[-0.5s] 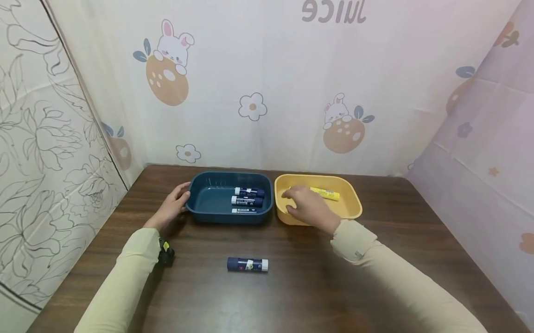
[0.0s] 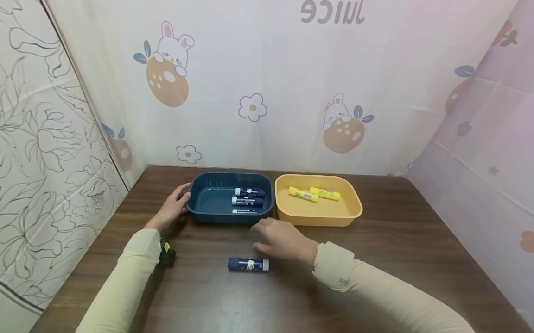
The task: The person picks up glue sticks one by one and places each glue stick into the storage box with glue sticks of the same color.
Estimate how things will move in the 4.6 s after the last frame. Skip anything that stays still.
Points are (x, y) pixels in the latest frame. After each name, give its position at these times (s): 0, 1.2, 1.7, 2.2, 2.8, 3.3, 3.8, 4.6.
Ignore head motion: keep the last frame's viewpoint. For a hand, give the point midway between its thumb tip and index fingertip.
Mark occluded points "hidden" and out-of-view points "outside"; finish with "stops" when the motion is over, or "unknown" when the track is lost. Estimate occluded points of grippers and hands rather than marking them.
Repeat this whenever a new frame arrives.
dark blue glue stick: (249, 265) (247, 265) (250, 251) (250, 232) (249, 205) stops
right hand: (260, 240) (255, 267) (258, 253) (258, 234) (255, 205) stops

